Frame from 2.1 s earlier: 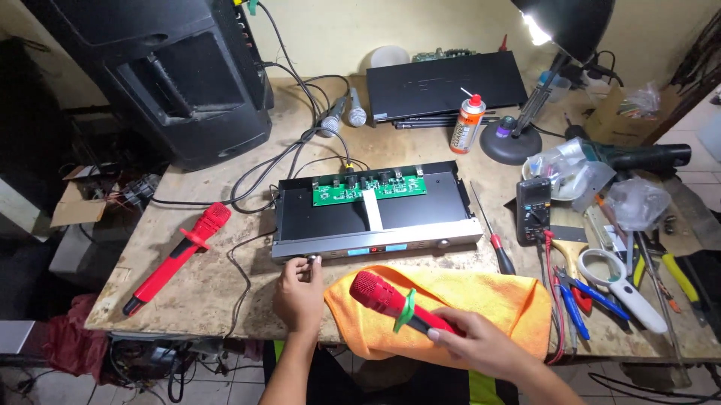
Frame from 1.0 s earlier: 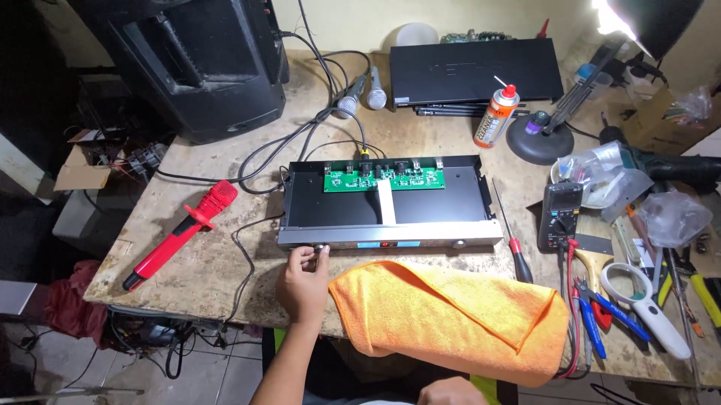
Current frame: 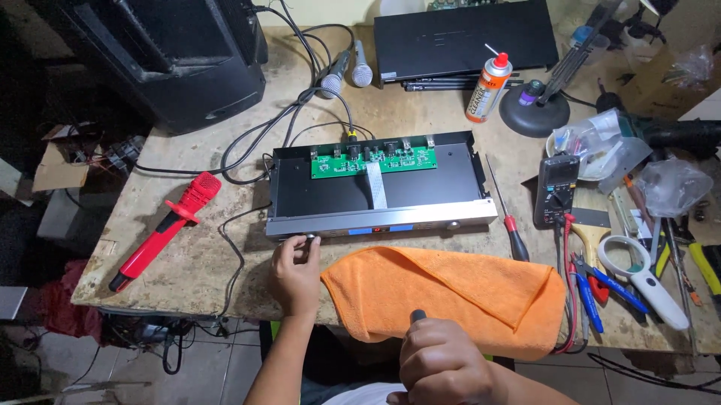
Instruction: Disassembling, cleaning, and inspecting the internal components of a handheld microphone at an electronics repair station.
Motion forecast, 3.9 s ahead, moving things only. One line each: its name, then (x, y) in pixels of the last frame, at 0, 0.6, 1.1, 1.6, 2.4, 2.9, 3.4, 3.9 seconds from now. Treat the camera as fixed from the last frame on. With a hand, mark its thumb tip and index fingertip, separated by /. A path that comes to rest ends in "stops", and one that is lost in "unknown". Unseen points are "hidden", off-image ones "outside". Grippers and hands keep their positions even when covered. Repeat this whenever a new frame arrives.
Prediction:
red wireless microphone with green ring: (420, 333) (410, 337) (405, 349) (408, 350) (406, 352) (404, 347) (397, 348) (393, 349)
left hand: (315, 241)/(307, 243) (311, 243)/(305, 254) (310, 244)/(307, 260) (319, 243)/(293, 244) (312, 239)/(300, 244) (333, 243)/(313, 238) stops
right hand: (386, 398)/(413, 391) (378, 401)/(402, 397) outside outside outside outside outside outside

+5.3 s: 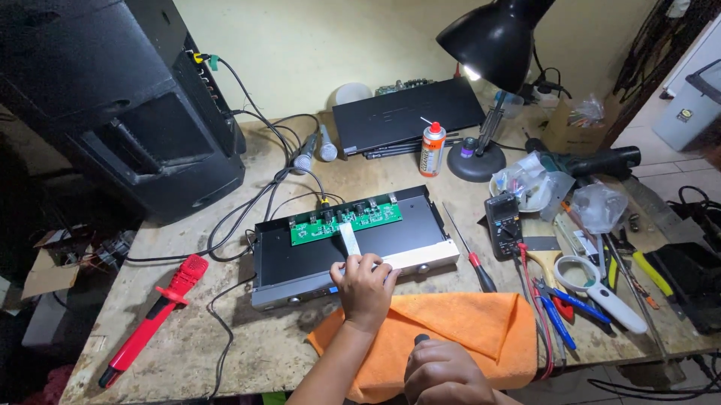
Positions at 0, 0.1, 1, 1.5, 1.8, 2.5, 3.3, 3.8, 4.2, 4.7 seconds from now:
red wireless microphone with green ring: (424, 347) (422, 348) (412, 347) (407, 346) (396, 345) (358, 358) outside outside outside outside
open microphone receiver with green circuit board: (351, 246) (352, 246) (353, 241) (352, 231) stops
left hand: (397, 268)/(389, 271) (397, 267)/(389, 271) (398, 261)/(390, 266) (402, 246)/(392, 247) (329, 311)/(316, 312) (291, 337)/(283, 335) (290, 338)/(289, 338) stops
right hand: outside/(414, 403) (424, 402)/(415, 400) (420, 388)/(405, 392) (424, 388)/(408, 390) (407, 391)/(399, 396) (363, 403)/outside outside outside outside outside

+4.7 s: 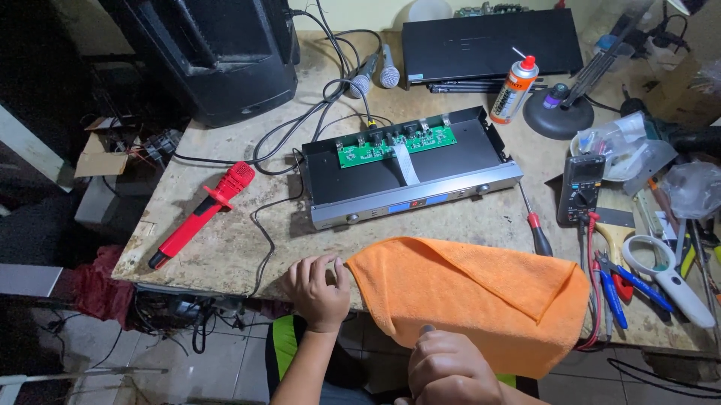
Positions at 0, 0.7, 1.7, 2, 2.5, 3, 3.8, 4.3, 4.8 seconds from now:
red wireless microphone with green ring: (430, 341) (447, 351) (451, 347) (449, 347) (447, 370) (436, 346) (435, 351) (437, 349) (417, 358)
right hand: (398, 396)/(421, 399) outside (414, 402)/outside (411, 404)/outside (402, 398)/(427, 395) (399, 403)/(424, 404) (392, 400)/(419, 403) (393, 401)/(421, 402) (425, 351)/(407, 345)

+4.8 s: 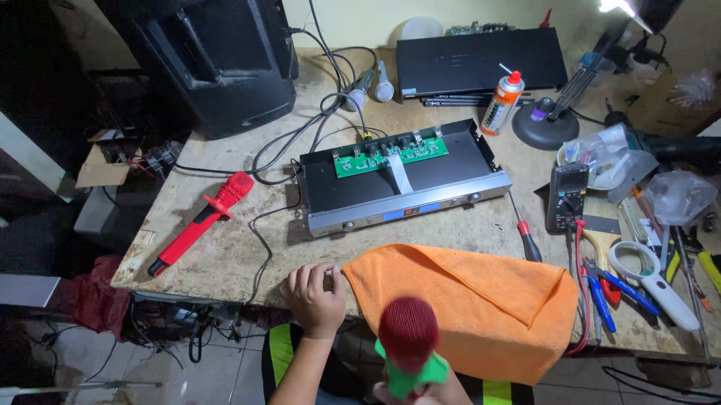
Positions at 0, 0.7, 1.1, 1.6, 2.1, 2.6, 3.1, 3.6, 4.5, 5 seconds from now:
red wireless microphone with green ring: (411, 362) (416, 322) (447, 307) (422, 284) (431, 303) (450, 344) (467, 334) (474, 331) (434, 286) (436, 290)
left hand: (334, 270)/(334, 271) (315, 258)/(310, 259) (218, 226)/(195, 210) (223, 223)/(210, 221) (228, 231)/(207, 215) (362, 358)/(358, 349) stops
right hand: (419, 355)/(402, 349) (395, 357)/(399, 330) (454, 339)/(457, 328) (433, 313)/(441, 303) (445, 388)/(434, 391) outside (430, 391)/(452, 394) (432, 382)/(457, 386) (440, 299)/(438, 313) (442, 304)/(434, 311)

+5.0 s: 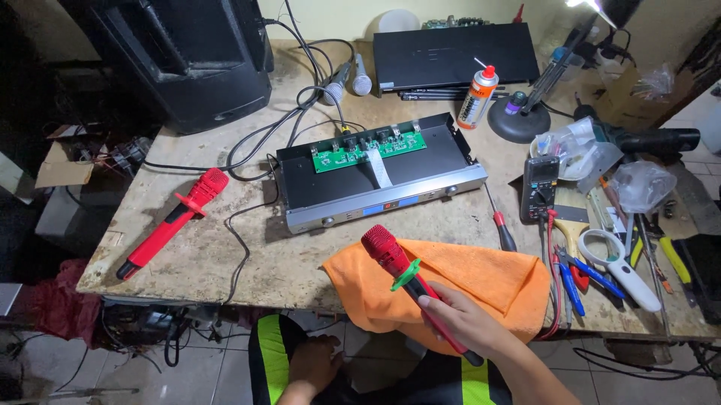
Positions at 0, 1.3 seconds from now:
left hand: (342, 355)/(339, 347) (357, 323)/(353, 333)

